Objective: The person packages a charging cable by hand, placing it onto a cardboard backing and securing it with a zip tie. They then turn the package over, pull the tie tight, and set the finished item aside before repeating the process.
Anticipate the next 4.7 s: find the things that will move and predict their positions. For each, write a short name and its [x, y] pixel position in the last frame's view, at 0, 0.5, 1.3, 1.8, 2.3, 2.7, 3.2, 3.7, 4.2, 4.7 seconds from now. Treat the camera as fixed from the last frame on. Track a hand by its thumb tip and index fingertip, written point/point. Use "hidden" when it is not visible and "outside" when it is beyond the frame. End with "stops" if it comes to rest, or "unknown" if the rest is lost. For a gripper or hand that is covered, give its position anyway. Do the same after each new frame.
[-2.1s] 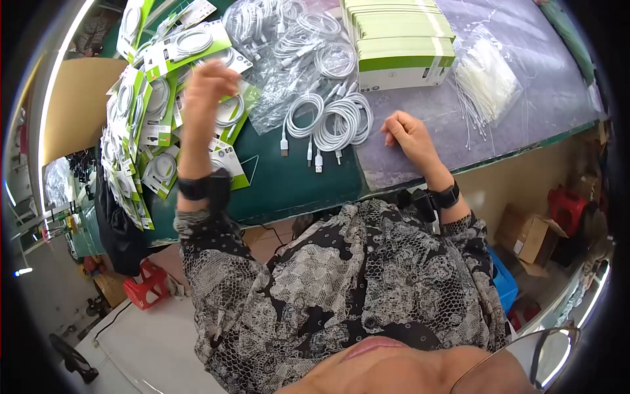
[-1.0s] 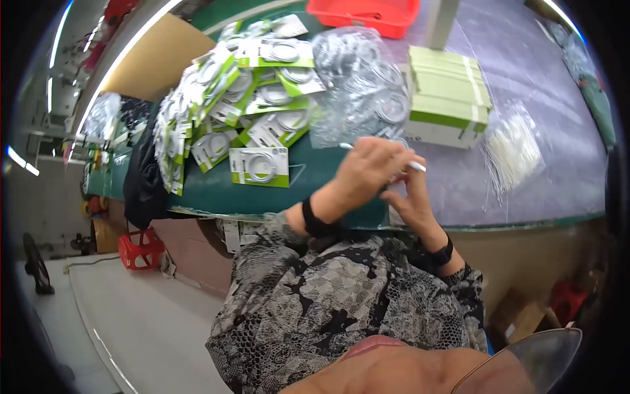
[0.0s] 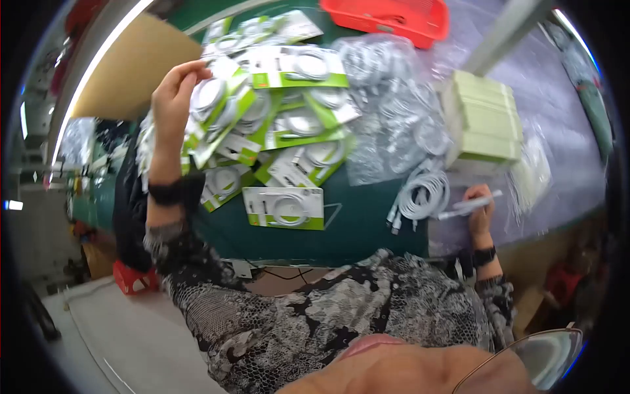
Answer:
coiled white charging cable: [469, 206] [487, 228] [510, 245] [496, 194] [492, 186] [486, 187] [480, 199] [481, 188] [477, 189] [479, 195]
left hand: [198, 76]/[206, 69] [476, 241]/[482, 239] [484, 275]/[494, 256] [473, 196]/[488, 186] [462, 178]/[475, 177] [465, 174]/[474, 177] [467, 188]/[464, 191] [463, 180]/[472, 184] [457, 184]/[465, 186] [462, 188]/[471, 196]
right hand: [481, 195]/[468, 199] [488, 224]/[489, 224] [518, 257]/[524, 238] [514, 213]/[510, 197] [513, 201]/[508, 184] [510, 201]/[501, 181] [504, 205]/[493, 186] [502, 195]/[491, 180] [495, 207]/[494, 193] [489, 211]/[487, 212]

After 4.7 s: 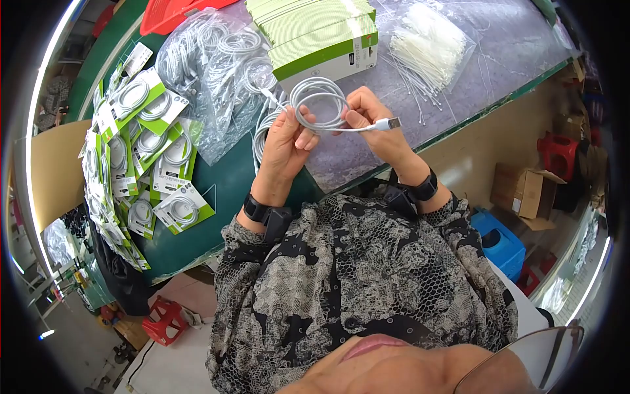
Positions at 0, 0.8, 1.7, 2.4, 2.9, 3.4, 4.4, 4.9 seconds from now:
coiled white charging cable: [318, 103] [321, 110] [324, 118] [336, 116] [339, 122] [342, 122] [362, 67] [339, 84]
left hand: [285, 109]/[303, 111] [283, 114]/[303, 112] [287, 116]/[314, 108] [324, 121]/[329, 110] [328, 120]/[332, 113] [327, 117]/[339, 133] [286, 80]/[272, 80] [282, 83]/[278, 85]
right hand: [345, 113]/[345, 116] [347, 123]/[353, 126] [350, 119]/[353, 126] [355, 113]/[347, 93] [361, 108]/[344, 99] [362, 114]/[347, 104] [383, 80]/[369, 74] [361, 96]/[357, 92]

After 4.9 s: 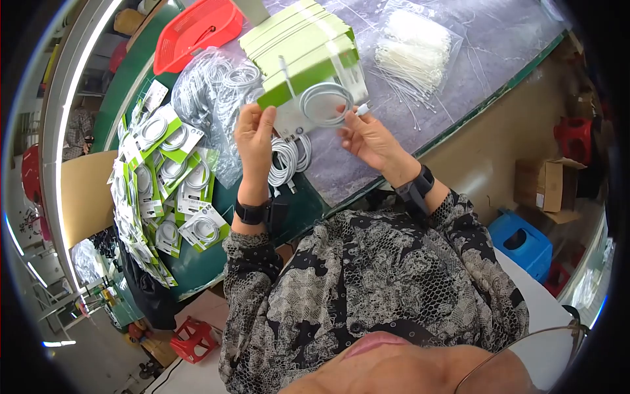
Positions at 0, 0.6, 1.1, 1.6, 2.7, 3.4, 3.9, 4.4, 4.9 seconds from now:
coiled white charging cable: [326, 104] [305, 107] [316, 128] [307, 137] [312, 114] [317, 116] [316, 122] [312, 116] [305, 102]
green and white backing card: [311, 96] [311, 106] [322, 127] [327, 129] [325, 123] [323, 120] [322, 123] [325, 120] [321, 101]
left hand: [274, 111]/[271, 113] [304, 120]/[305, 112] [312, 142]/[304, 124] [307, 142]/[307, 124] [319, 138]/[316, 121] [311, 133]/[313, 117] [312, 134]/[309, 119] [310, 131]/[305, 117] [300, 117]/[292, 101]
right hand: [347, 112]/[344, 109] [347, 120]/[345, 107] [331, 165]/[290, 125] [321, 162]/[296, 132] [338, 127]/[333, 121] [338, 136]/[334, 128] [362, 130]/[367, 120] [397, 84]/[402, 81] [403, 78]/[404, 74]

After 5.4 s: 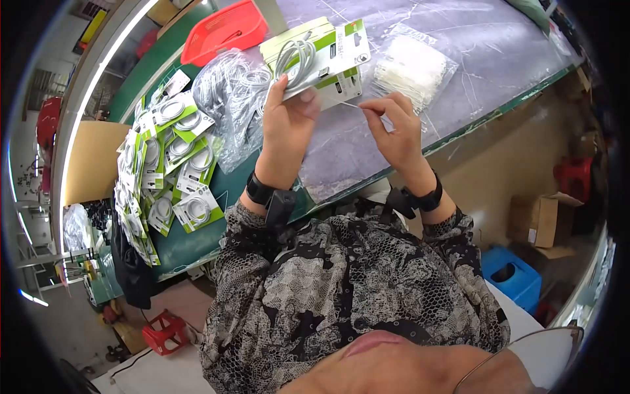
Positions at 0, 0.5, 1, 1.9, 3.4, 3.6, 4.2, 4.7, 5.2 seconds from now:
coiled white charging cable: [296, 63] [288, 62] [309, 59] [307, 62] [325, 95] [332, 97] [380, 116] [398, 153] [412, 177]
green and white backing card: [319, 59] [302, 56] [282, 57] [280, 63] [327, 98] [332, 100] [356, 109] [363, 117] [375, 135]
white zip tie: [352, 105] [326, 97] [311, 97] [303, 102] [331, 130] [334, 127] hidden hidden hidden
left hand: [283, 77]/[293, 73] [282, 83]/[292, 82] [280, 85]/[289, 85] [280, 87]/[287, 90] [317, 116]/[323, 107] [321, 117]/[322, 107] [339, 127]/[336, 108] [332, 124]/[333, 110] [336, 129]/[342, 122]
right hand: [371, 109]/[368, 105] [354, 105]/[352, 99] [343, 104]/[342, 96] [336, 106]/[332, 98] [343, 131]/[338, 117] [343, 133]/[339, 125] [341, 126]/[347, 100] [342, 128]/[340, 111] [359, 123]/[334, 110]

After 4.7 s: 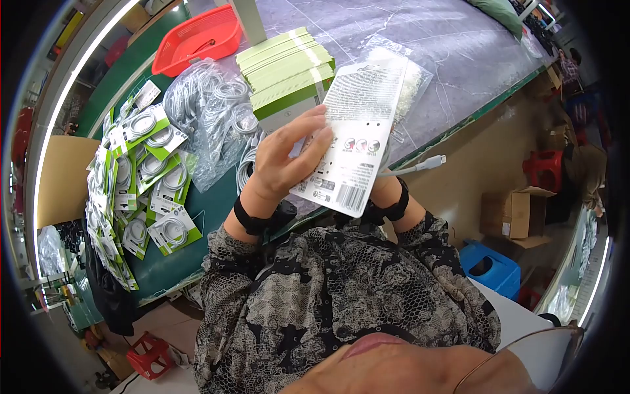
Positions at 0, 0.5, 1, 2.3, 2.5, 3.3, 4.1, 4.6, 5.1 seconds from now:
coiled white charging cable: [386, 169] [402, 192] [384, 160] [319, 117] [318, 116] [315, 114] stops
green and white backing card: [351, 134] [364, 153] [352, 139] [309, 111] [310, 109] [307, 108] [297, 108] [295, 112] [298, 113]
white zip tie: hidden hidden hidden [328, 131] [329, 126] [331, 119] [316, 127] [313, 127] [315, 136]
left hand: [324, 144]/[328, 131] [328, 149]/[337, 143] [329, 145]/[334, 134] [306, 133]/[298, 120] [306, 134]/[299, 120] [304, 134]/[295, 118] [300, 132]/[286, 114] [302, 134]/[289, 122] [304, 136]/[292, 123]
right hand: [326, 144]/[323, 126] [345, 139]/[317, 126] [335, 162]/[328, 141] [331, 132]/[334, 129] [331, 132]/[333, 130] [331, 127]/[331, 125] [326, 134]/[324, 129] [323, 134]/[320, 129] [317, 131]/[317, 125]

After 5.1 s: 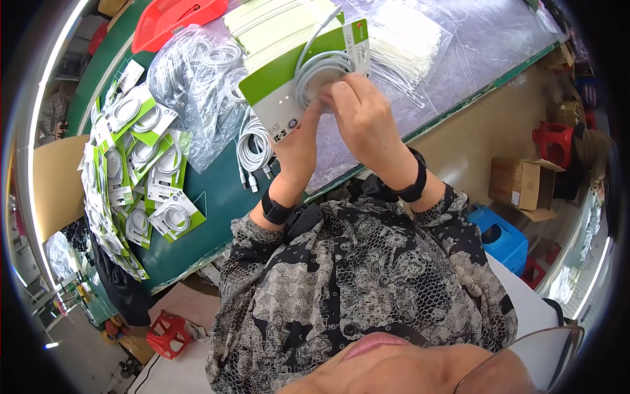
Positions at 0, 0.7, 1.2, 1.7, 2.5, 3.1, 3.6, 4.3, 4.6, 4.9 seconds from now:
coiled white charging cable: [323, 79] [331, 87] [331, 81] [326, 69] [339, 78] [332, 79] [309, 76] [327, 93] [326, 96] [320, 93]
green and white backing card: [306, 78] [333, 82] [330, 80] [331, 72] [335, 82] [328, 83] [316, 76] [324, 96] [323, 101] [320, 97]
white zip tie: [329, 105] [332, 115] [335, 109] [330, 97] hidden hidden [320, 102] [332, 118] [332, 121] [328, 117]
left hand: [315, 104]/[298, 89] [316, 111]/[310, 91] [318, 100]/[314, 86] [312, 91]/[309, 78] [324, 109]/[325, 91] [327, 114]/[324, 94] [305, 105]/[301, 86] [318, 116]/[309, 98] [318, 122]/[302, 101] [312, 118]/[301, 102]
right hand: [332, 99]/[332, 92] [335, 111]/[337, 81] [342, 111]/[339, 92] [340, 100]/[345, 86] [366, 112]/[353, 102] [359, 110]/[352, 100] [380, 99]/[381, 95] [332, 135]/[328, 113] [330, 131]/[328, 111] [330, 131]/[324, 119]

